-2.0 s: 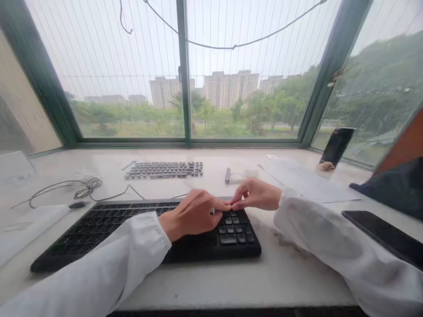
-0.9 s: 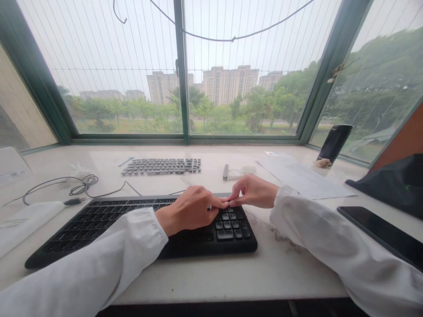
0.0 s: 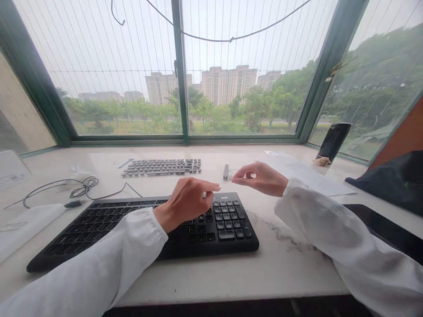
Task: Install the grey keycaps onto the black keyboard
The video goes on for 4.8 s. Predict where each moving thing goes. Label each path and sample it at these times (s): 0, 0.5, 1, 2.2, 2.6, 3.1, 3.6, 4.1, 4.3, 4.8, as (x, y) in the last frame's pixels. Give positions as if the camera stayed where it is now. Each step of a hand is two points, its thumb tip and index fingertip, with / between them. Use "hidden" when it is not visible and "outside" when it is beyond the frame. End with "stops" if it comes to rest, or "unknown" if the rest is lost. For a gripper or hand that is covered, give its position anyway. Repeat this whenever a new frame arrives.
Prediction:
grey keycap: hidden hidden hidden hidden hidden hidden hidden (198, 170) (198, 171) (209, 208)
left hand: (209, 191)/(220, 190) (208, 190)/(218, 189) (193, 182)/(194, 188) (182, 177)/(182, 183) (181, 176)/(182, 181) (179, 175)/(179, 181) (177, 174)/(178, 176) (180, 173)/(181, 175) (180, 174)/(181, 176) (198, 197)/(198, 201)
right hand: (232, 180)/(233, 183) (229, 200)/(230, 202) (228, 201)/(231, 204) (228, 200)/(230, 202) (228, 200)/(231, 202) (229, 188)/(231, 192) (224, 179)/(225, 182) (200, 171)/(201, 168) (199, 171)/(200, 170) (210, 210)/(213, 209)

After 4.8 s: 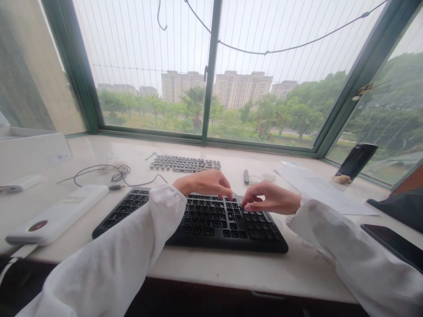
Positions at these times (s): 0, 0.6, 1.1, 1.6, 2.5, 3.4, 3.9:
grey keycap: (243, 208) (245, 228) (245, 230) (244, 231) (243, 229) (243, 233) (243, 234)
left hand: (233, 196)/(230, 200) (245, 229)/(238, 226) (248, 235)/(239, 228) (246, 236)/(238, 228) (243, 236)/(235, 225) (245, 242)/(240, 231) (240, 209)/(227, 203)
right hand: (245, 210)/(243, 210) (248, 235)/(247, 232) (248, 235)/(250, 237) (248, 237)/(250, 235) (247, 235)/(247, 234) (248, 237)/(249, 234) (248, 227)/(246, 228)

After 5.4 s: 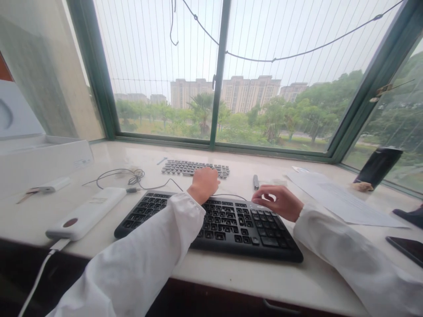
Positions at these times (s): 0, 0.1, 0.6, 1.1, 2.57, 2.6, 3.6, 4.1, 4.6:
grey keycap: hidden hidden (226, 177) (226, 179) (246, 229) stops
left hand: (220, 182)/(214, 180) (221, 182)/(215, 180) (216, 183)/(214, 180) (218, 181)/(216, 179) (246, 235)/(242, 233) (246, 235)/(242, 233) (249, 239)/(240, 234) stops
right hand: (253, 200)/(255, 203) (250, 197)/(251, 200) (229, 177)/(227, 177) (228, 179)/(226, 177) (247, 233)/(251, 234) (247, 233)/(251, 234) (248, 237)/(253, 238) (250, 235)/(254, 239) (248, 236)/(252, 235)

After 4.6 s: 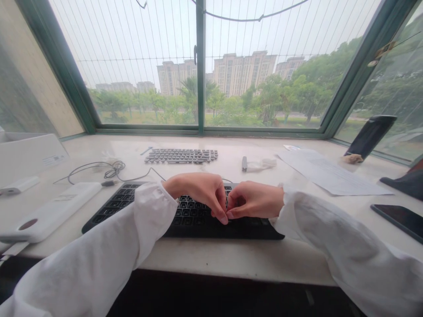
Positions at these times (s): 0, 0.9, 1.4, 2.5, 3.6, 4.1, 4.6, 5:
left hand: (229, 225)/(222, 219) (231, 225)/(223, 221) (229, 224)/(226, 219) (229, 226)/(222, 216) (228, 227)/(233, 222) (230, 227)/(219, 214) (219, 218)/(209, 192) (216, 222)/(207, 194)
right hand: (228, 219)/(234, 217) (232, 226)/(231, 220) (232, 226)/(232, 221) (234, 225)/(231, 220) (237, 227)/(233, 222) (233, 226)/(230, 219) (230, 222)/(230, 226) (231, 221)/(231, 224)

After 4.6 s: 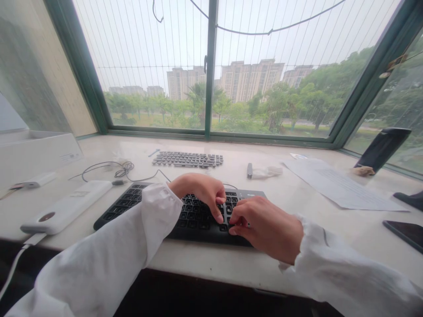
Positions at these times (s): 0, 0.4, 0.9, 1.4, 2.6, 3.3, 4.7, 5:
right hand: (234, 228)/(234, 232) (235, 227)/(236, 230) (235, 227)/(237, 230) (235, 230)/(233, 230) (232, 227)/(233, 232) (231, 225)/(231, 235) (245, 229)/(237, 234) (237, 225)/(234, 232)

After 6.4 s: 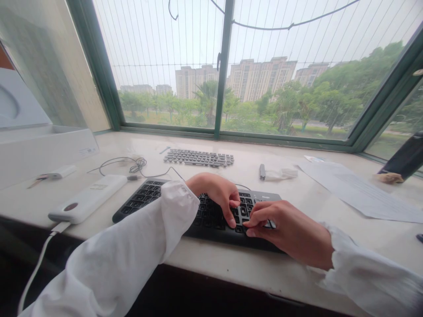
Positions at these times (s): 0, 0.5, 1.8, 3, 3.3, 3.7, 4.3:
small grey stick-shaped tool: (262, 173) (262, 173) (262, 173) (258, 167) (257, 166) (265, 181) (259, 197)
left hand: (237, 228)/(229, 199) (246, 245)/(247, 225) (247, 228)/(254, 230) (251, 235)/(248, 228) (237, 222)/(243, 223) (233, 219)/(237, 221) (232, 219)/(236, 221)
right hand: (249, 229)/(249, 236) (272, 172)/(270, 176) (275, 177)/(272, 174) (257, 165)/(262, 164) (254, 161)/(256, 163) (257, 163)/(261, 173) (240, 185)/(259, 209)

